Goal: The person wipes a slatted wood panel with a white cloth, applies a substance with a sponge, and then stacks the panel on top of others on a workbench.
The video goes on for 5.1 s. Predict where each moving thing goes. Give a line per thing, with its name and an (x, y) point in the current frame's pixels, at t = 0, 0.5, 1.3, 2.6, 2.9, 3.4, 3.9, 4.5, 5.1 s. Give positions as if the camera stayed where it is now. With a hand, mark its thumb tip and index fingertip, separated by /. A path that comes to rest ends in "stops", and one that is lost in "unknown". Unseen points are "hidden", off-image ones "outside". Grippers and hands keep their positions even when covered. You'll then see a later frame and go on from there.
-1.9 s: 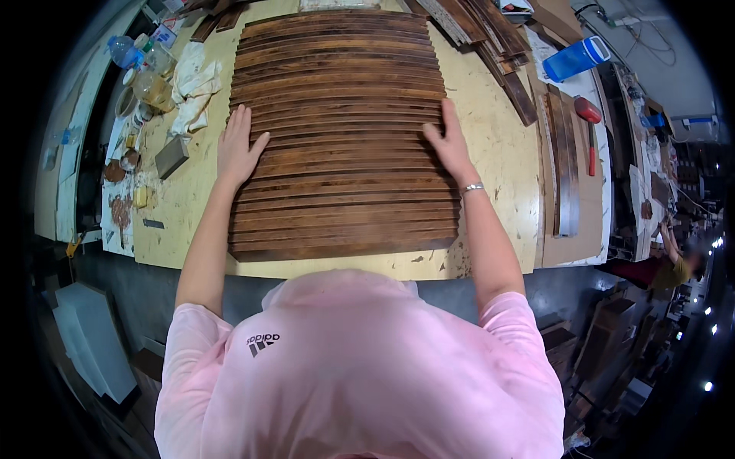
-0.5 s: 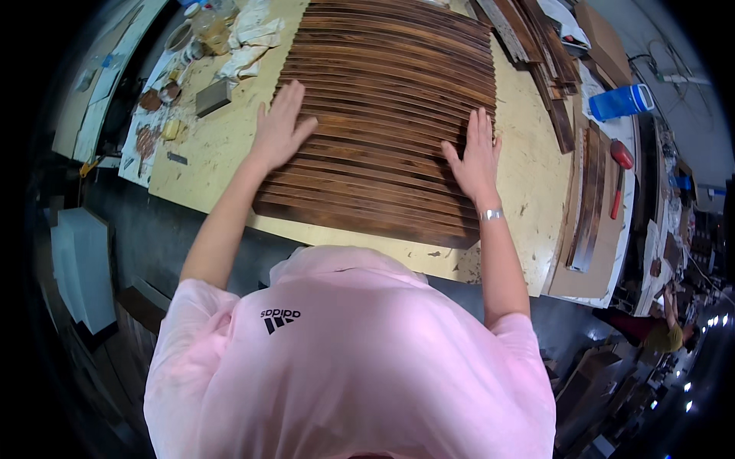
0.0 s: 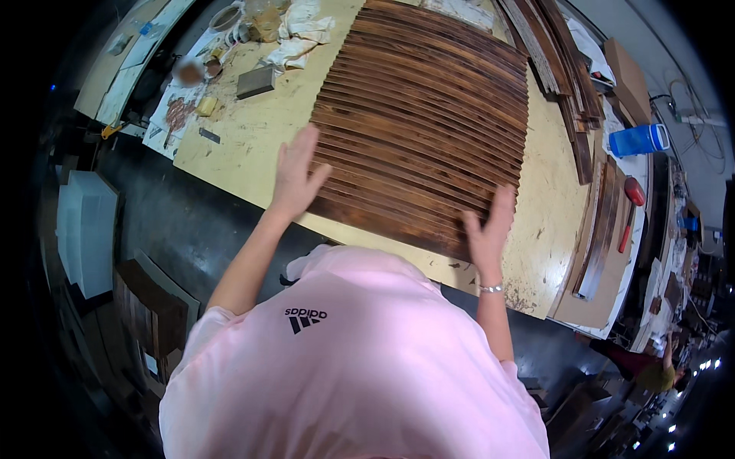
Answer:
gray sanding block: (255, 81) (255, 81) (255, 81) (295, 167) (351, 180) (323, 167) (292, 92) (291, 99) (285, 103)
left hand: (326, 167)/(313, 129) (304, 157)/(299, 142) (334, 184)/(332, 171) (282, 181)/(307, 168) (333, 189)/(364, 186) (306, 176)/(332, 167) (292, 96)/(299, 76) (289, 113)/(297, 100) (273, 129)/(279, 115)
right hand: (466, 213)/(503, 187) (485, 229)/(509, 217) (486, 222)/(508, 211) (428, 213)/(442, 189) (427, 210)/(441, 187) (419, 210)/(434, 189) (414, 199)/(432, 184) (417, 206)/(435, 188) (433, 218)/(447, 193)

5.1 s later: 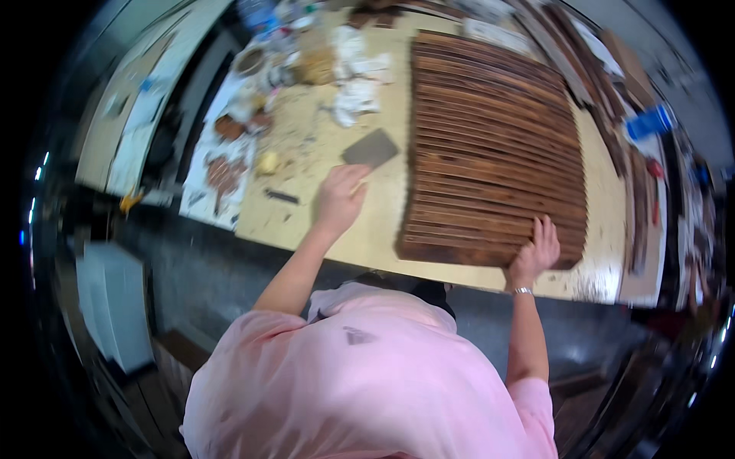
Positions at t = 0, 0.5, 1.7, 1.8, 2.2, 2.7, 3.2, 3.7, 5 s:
yellow sponge with brown-stained face: (266, 163) (267, 167) (200, 181) (213, 181) (204, 177) (238, 154) (358, 150) (557, 230) (580, 254)
left hand: (361, 186)/(366, 170) (272, 174)/(258, 161) (203, 183)/(198, 186) (214, 188)/(208, 188) (199, 177)/(201, 180) (225, 159)/(238, 150) (336, 146)/(346, 144) (545, 232)/(561, 220) (567, 261)/(581, 255)

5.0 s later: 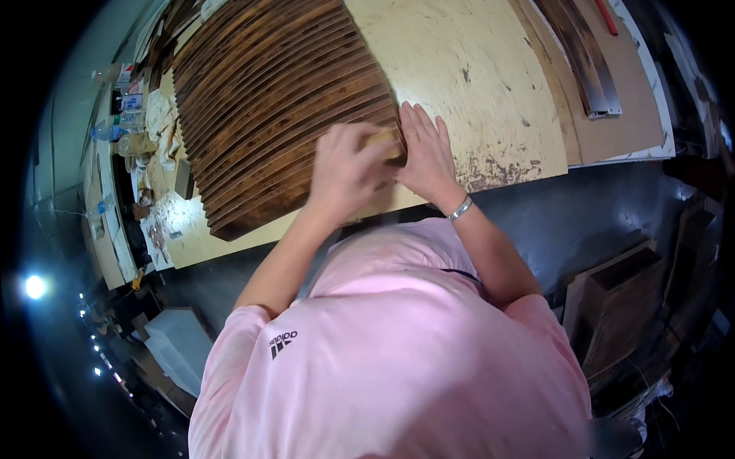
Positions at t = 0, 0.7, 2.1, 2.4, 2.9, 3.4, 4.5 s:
yellow sponge with brown-stained face: (384, 142) (202, 246) (232, 191) (369, 121) (338, 120) (331, 112) (310, 92)
left hand: (377, 160)/(389, 143) (212, 241)/(200, 237) (232, 205)/(225, 189) (362, 137)/(373, 118) (321, 132)/(342, 115) (320, 112)/(335, 101) (300, 92)/(316, 78)

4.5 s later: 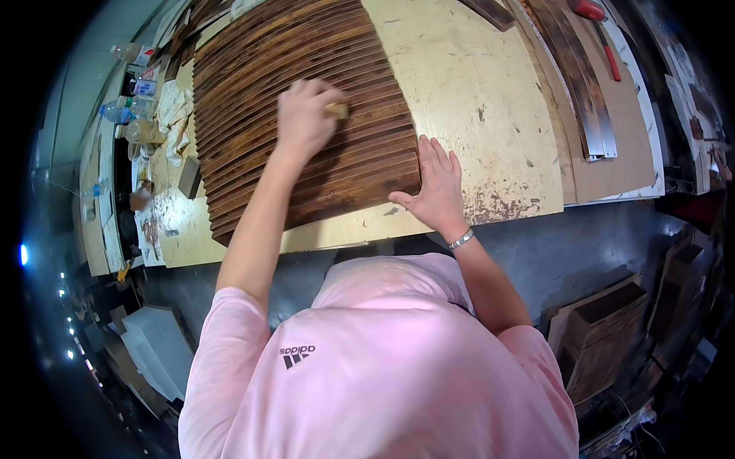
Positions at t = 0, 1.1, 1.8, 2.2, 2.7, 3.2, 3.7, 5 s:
yellow sponge with brown-stained face: (335, 110) (198, 151) (303, 125) (231, 184) (327, 155) (253, 186) (318, 163) (301, 176)
left hand: (325, 109)/(343, 97) (199, 161)/(192, 147) (296, 133)/(301, 115) (224, 186)/(232, 173) (315, 165)/(330, 148) (247, 195)/(254, 176) (307, 178)/(316, 165) (302, 180)/(312, 167)
right hand: (392, 196)/(425, 139) (400, 197)/(428, 138) (410, 193)/(435, 139) stops

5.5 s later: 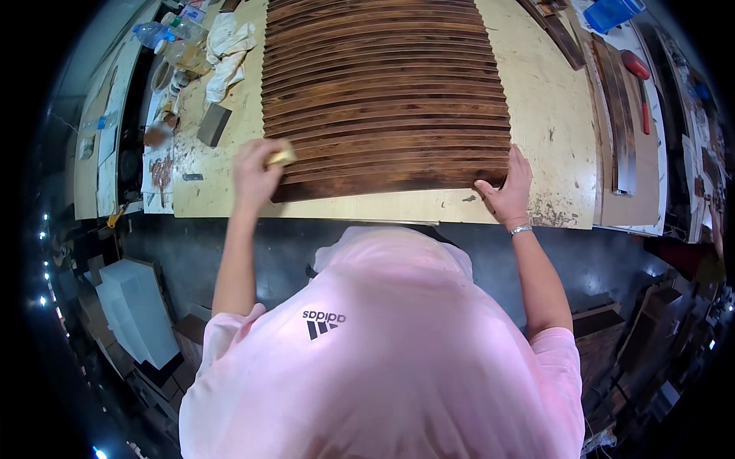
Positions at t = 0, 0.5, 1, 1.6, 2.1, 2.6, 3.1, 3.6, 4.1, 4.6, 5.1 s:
yellow sponge with brown-stained face: (281, 155) (264, 134) (483, 137) (432, 80) (470, 67) (498, 68) (216, 117) (470, 59) (386, 31) (390, 23) (370, 40)
left hand: (275, 161)/(279, 147) (258, 141)/(264, 125) (471, 141)/(486, 135) (426, 87)/(433, 71) (463, 72)/(469, 60) (487, 71)/(503, 60) (216, 127)/(218, 112) (459, 53)/(479, 53) (366, 30)/(394, 20) (376, 21)/(400, 15) (351, 44)/(376, 31)
right hand: (475, 182)/(510, 142) (478, 183)/(513, 146) (471, 183)/(509, 143) (461, 188)/(501, 139) stops

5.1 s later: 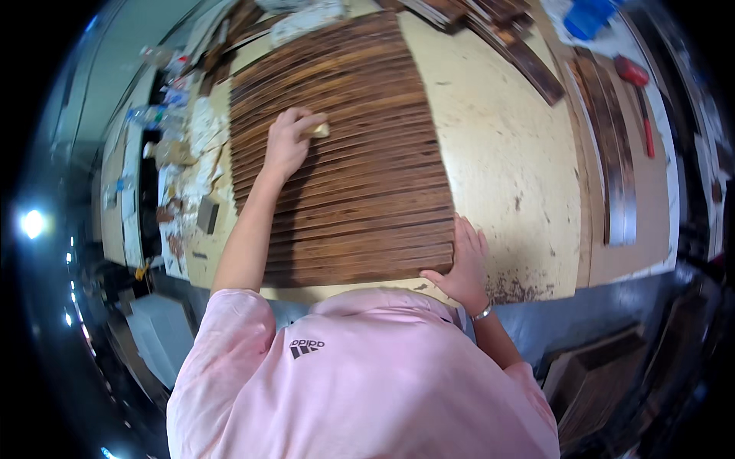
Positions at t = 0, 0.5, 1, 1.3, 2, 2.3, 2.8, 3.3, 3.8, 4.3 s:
yellow sponge with brown-stained face: (318, 129) (220, 228) (196, 232) (201, 246) (199, 257) (203, 258) (191, 275) (200, 274) stops
thin metal blade coated in brown paste: hidden (178, 266) (178, 266) (178, 266) (181, 261) (178, 256) (182, 258) (171, 262) (149, 219) hidden
left hand: (301, 136)/(322, 118) (220, 234)/(217, 232) (196, 237)/(197, 237) (195, 247)/(200, 244) (189, 266)/(188, 267) (184, 266)/(186, 268) (187, 265)/(188, 263) (169, 266)/(171, 265) (150, 221)/(149, 219) (156, 216)/(158, 212)
right hand: (420, 274)/(458, 217) (452, 258)/(478, 214) (350, 272)/(345, 250) (205, 258)/(198, 230) (203, 266)/(197, 256) (205, 266)/(201, 254) (196, 276)/(186, 268) (201, 275)/(198, 264) stops

